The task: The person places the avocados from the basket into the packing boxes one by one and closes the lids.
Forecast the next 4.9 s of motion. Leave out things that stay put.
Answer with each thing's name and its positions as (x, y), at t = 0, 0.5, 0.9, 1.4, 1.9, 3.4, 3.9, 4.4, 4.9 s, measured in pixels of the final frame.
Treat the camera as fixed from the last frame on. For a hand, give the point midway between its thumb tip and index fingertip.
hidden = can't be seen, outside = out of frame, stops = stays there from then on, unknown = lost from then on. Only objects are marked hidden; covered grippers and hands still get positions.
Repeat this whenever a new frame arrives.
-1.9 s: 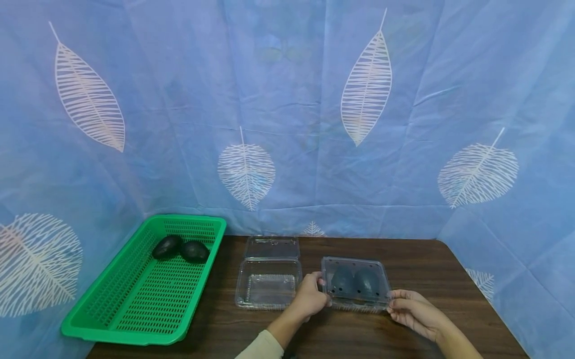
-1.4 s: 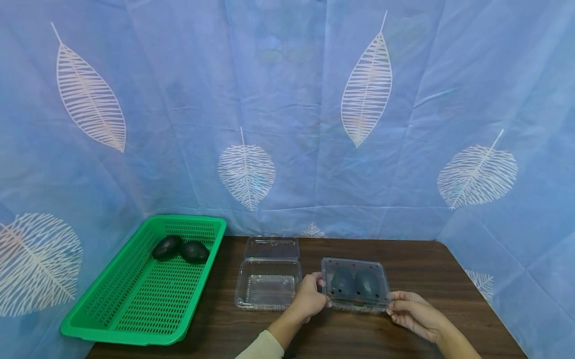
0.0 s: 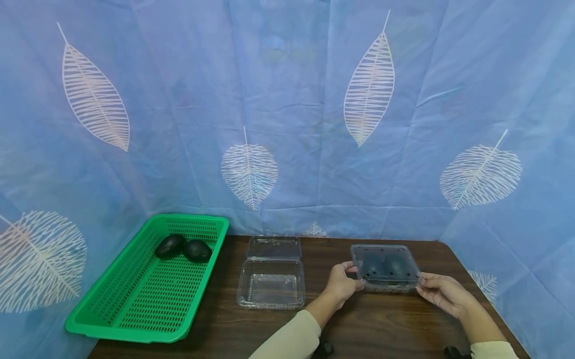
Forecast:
left hand: (367, 273) (369, 271) (357, 265) (336, 253) (312, 243) (204, 215) (189, 226) (191, 231) (193, 237)
right hand: (426, 278) (426, 276) (433, 271) (434, 259) (408, 252) (324, 275) (311, 284) (307, 286) (306, 287)

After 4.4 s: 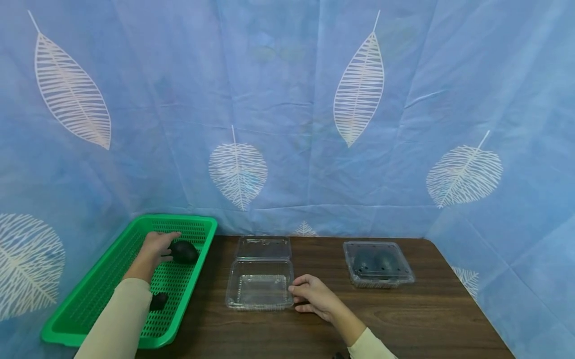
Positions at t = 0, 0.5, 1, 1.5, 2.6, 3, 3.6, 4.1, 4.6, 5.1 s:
clear plastic clamshell box: (261, 275) (262, 276) (262, 275) (264, 276) (292, 280) stops
dark green avocado: (185, 252) (185, 252) (188, 254) (188, 254) (188, 253) (189, 253) (188, 251) (187, 238) (194, 226) (222, 222)
left hand: (178, 233) (180, 238) (186, 245) (186, 244) (188, 245) (190, 246) (187, 243) (188, 228) (196, 216) (225, 210)
right hand: (297, 286) (296, 287) (297, 287) (300, 288) (329, 295) (330, 290) stops

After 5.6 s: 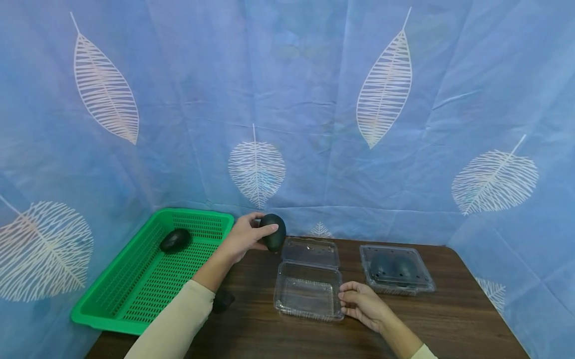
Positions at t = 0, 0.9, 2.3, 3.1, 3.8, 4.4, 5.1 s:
dark green avocado: (273, 232) (313, 278) (323, 294) stops
left hand: (279, 221) (323, 269) (331, 285) (328, 284) (329, 288) (326, 284) (308, 265)

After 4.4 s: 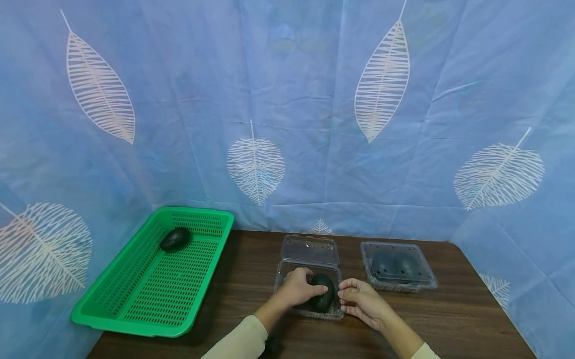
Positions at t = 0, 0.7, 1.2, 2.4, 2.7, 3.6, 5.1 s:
left hand: (326, 282) (308, 263) (282, 235) (210, 217) (201, 217) (188, 237) (190, 234)

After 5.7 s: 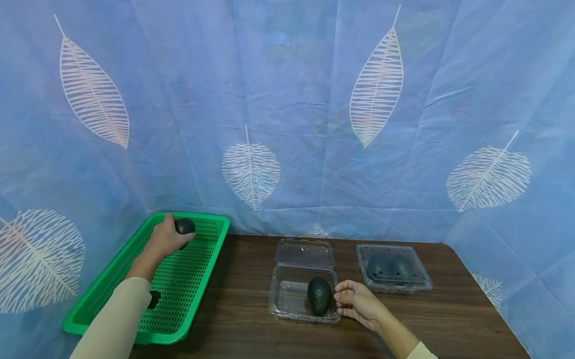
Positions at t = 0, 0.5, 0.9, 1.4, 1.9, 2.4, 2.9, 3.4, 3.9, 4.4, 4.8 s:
dark green avocado: (182, 228) (196, 224) (209, 226) (228, 233) (254, 242) (274, 258) (287, 270) (295, 278) (298, 289) stops
left hand: (192, 227) (205, 223) (217, 224) (239, 231) (267, 241) (286, 256) (298, 270) (306, 276) (308, 282) stops

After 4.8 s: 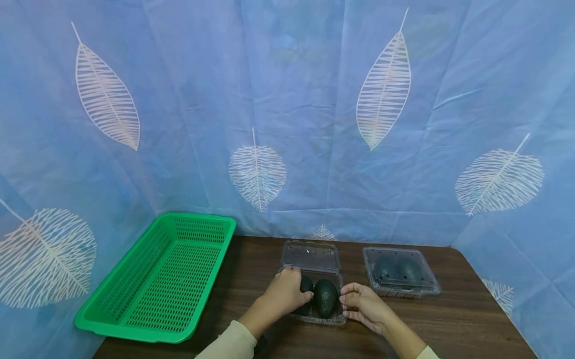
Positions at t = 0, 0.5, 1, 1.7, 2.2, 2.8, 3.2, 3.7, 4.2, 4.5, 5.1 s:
left hand: (313, 283) (304, 252) (287, 242) (289, 249) (291, 251) (291, 243) (291, 240) (290, 243) (288, 254) (287, 264) (285, 284)

